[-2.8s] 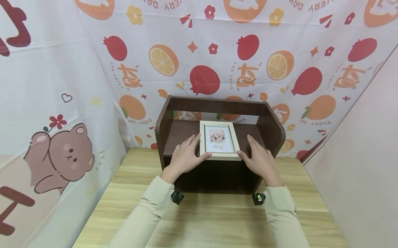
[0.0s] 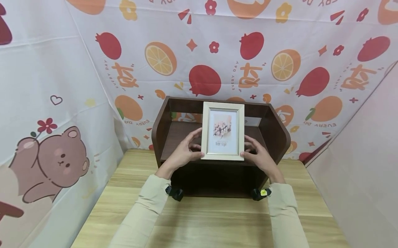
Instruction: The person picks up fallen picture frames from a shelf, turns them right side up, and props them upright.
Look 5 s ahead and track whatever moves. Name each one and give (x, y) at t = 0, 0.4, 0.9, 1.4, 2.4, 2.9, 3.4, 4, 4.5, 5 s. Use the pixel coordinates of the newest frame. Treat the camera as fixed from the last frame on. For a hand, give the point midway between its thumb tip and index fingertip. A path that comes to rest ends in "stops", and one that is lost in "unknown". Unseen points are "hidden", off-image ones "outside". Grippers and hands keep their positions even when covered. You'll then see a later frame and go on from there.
left hand: (193, 141) (192, 140) (192, 140) (192, 144) (193, 149) (195, 151) (197, 151) (200, 153) stops
right hand: (232, 144) (231, 145) (231, 144) (233, 145) (232, 152) (232, 149) (231, 146) (232, 144) (232, 143) (238, 125)

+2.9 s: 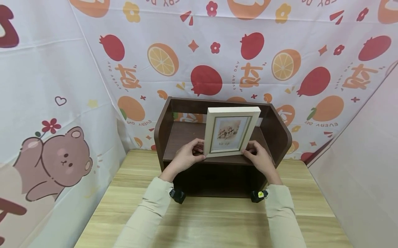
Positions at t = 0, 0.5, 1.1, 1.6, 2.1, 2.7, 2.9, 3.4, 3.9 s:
cream wooden picture frame: (229, 132) (231, 132) (232, 132) (231, 131) (231, 131) (232, 131) (231, 131) (233, 131) (237, 131)
left hand: (196, 151) (198, 151) (201, 153) (201, 152) (202, 151) (202, 150) (202, 150) (204, 154) (211, 156)
right hand: (233, 148) (233, 146) (233, 144) (233, 143) (239, 124) (215, 116) (212, 115) (214, 117) (222, 118)

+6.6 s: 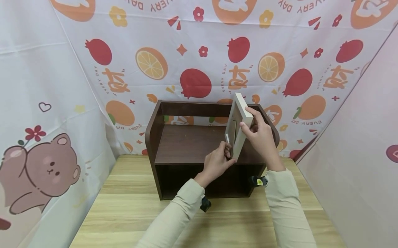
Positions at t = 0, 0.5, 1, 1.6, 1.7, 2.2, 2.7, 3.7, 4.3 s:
cream wooden picture frame: (238, 127) (238, 127) (238, 127) (236, 127) (235, 127) (231, 127) (226, 127) stops
left hand: (224, 154) (223, 153) (218, 151) (209, 149) (208, 149) (201, 148) (199, 149) (198, 146) (197, 143)
right hand: (234, 115) (233, 115) (232, 115) (229, 115) (229, 116) (222, 116) (212, 117) stops

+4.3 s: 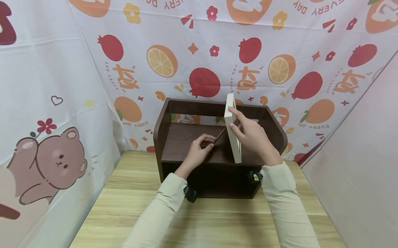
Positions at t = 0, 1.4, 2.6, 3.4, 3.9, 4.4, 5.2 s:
left hand: (204, 142) (207, 146) (220, 151) (212, 150) (211, 150) (207, 149) (201, 146)
right hand: (219, 117) (216, 114) (215, 114) (211, 111) (216, 106) (221, 103) (235, 101)

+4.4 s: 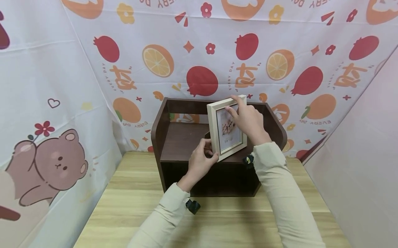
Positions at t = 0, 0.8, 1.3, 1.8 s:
left hand: (205, 148) (200, 146) (197, 144) (194, 141)
right hand: (218, 101) (232, 99) (234, 101) (236, 103)

